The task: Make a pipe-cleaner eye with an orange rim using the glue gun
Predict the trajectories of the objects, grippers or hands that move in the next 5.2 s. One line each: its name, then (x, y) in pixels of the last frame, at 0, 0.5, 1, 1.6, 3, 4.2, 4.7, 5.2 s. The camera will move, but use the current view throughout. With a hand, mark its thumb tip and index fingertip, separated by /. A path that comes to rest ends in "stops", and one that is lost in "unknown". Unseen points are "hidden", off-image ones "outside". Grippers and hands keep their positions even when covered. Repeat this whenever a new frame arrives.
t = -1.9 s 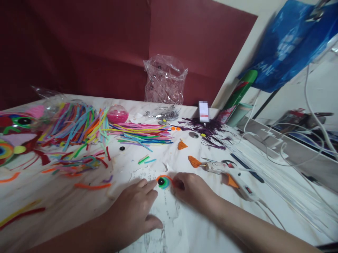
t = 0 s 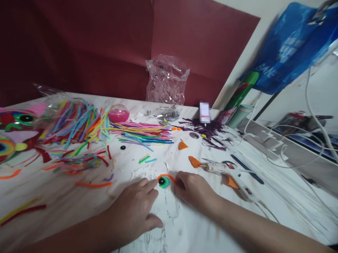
long curved orange pipe-cleaner piece: (168, 176) (168, 176) (168, 176) (168, 176) (171, 179) (174, 184) (171, 179) (171, 179)
left hand: (159, 224)/(156, 201) (159, 225)/(156, 200) (159, 226)/(156, 201) (158, 225)/(156, 200) (169, 223)/(172, 194) (172, 230)/(172, 194) (167, 223)/(170, 195) (169, 223)/(174, 193)
right hand: (178, 185)/(180, 190) (176, 181)/(176, 186) (177, 186)/(178, 193) (176, 185)/(177, 192) (181, 191)/(178, 194) (179, 189)/(173, 195) stops

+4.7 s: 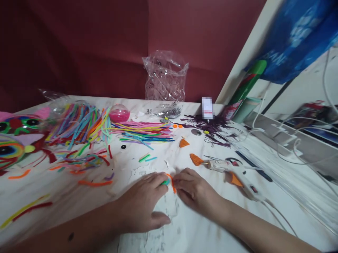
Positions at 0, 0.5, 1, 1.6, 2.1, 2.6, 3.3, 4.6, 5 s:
left hand: (166, 221)/(169, 193) (167, 221)/(173, 191) (164, 223)/(169, 195) (168, 226)/(171, 193) (140, 178)/(150, 175) (146, 188)/(158, 188) (156, 194)/(166, 185) (164, 208)/(173, 196) (164, 208)/(173, 194)
right hand: (178, 188)/(171, 193) (177, 189)/(171, 193) (176, 190)/(172, 195) (177, 188)/(168, 190) (178, 187)/(168, 190) (176, 187)/(166, 190) (186, 181)/(174, 180) (187, 187)/(175, 188) (185, 182)/(176, 186)

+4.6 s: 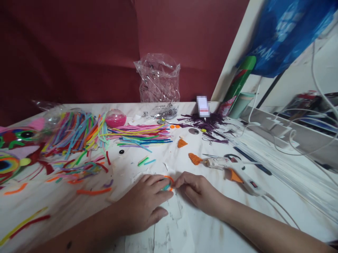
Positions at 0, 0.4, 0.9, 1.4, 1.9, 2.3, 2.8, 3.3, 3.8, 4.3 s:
left hand: (166, 211)/(174, 199) (165, 211)/(174, 196) (164, 211)/(174, 195) (165, 213)/(175, 194) (151, 181)/(156, 173) (156, 196)/(167, 185) (159, 207)/(171, 192) (159, 207)/(170, 193) (159, 206)/(171, 193) (161, 209)/(171, 198)
right hand: (187, 187)/(176, 190) (185, 183)/(176, 188) (178, 188)/(167, 188) (182, 185)/(170, 186) (178, 187)/(174, 191) (177, 187)/(172, 191) (180, 182)/(173, 182) (171, 189)/(170, 191) (171, 188)/(170, 190) (177, 181)/(174, 187)

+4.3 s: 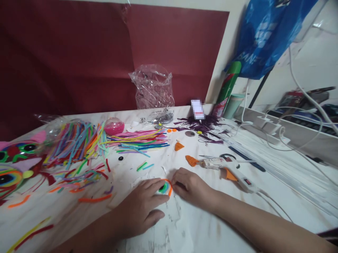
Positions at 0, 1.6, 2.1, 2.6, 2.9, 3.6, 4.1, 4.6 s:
left hand: (159, 211)/(169, 200) (167, 221)/(168, 203) (166, 221)/(168, 204) (167, 224)/(168, 203) (167, 224)/(169, 203) (155, 209)/(166, 192) (144, 188)/(150, 181) (150, 193)/(159, 189)

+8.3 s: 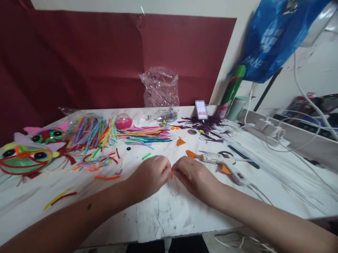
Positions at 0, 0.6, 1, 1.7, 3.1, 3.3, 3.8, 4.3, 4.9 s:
short orange pipe-cleaner piece: (172, 174) (163, 177) (167, 182) stops
left hand: (166, 168)/(167, 176) (152, 180)/(151, 187) (160, 189)/(167, 183) (160, 193)/(166, 183) (162, 201)/(172, 188) (162, 200)/(172, 188) stops
right hand: (175, 170)/(176, 178) (172, 177)/(171, 186) (173, 176)/(171, 181) (173, 182)/(170, 185) (175, 176)/(170, 175) (174, 174)/(169, 177) (173, 173)/(169, 176) (172, 173)/(169, 177) (177, 168)/(174, 172)

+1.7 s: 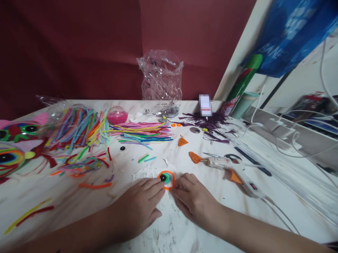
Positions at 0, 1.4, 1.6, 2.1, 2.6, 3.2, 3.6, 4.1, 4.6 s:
short orange pipe-cleaner piece: (167, 188) (167, 185) (167, 185) (169, 185) (167, 185) (168, 186) (165, 185) (160, 188) (159, 188)
left hand: (159, 207)/(167, 194) (161, 218)/(174, 202) (161, 216)/(174, 202) (159, 214)/(173, 199) (161, 214)/(173, 201) (161, 214)/(171, 203) (160, 214)/(167, 209) (154, 190)/(154, 199) (153, 192)/(152, 201)
right hand: (176, 193)/(171, 197) (176, 184)/(171, 184) (176, 183)/(171, 187) (175, 180)/(170, 184) (173, 181)/(169, 185) (180, 175)/(176, 180) (176, 181)/(165, 173) (177, 179)/(167, 174) (161, 178)/(156, 181)

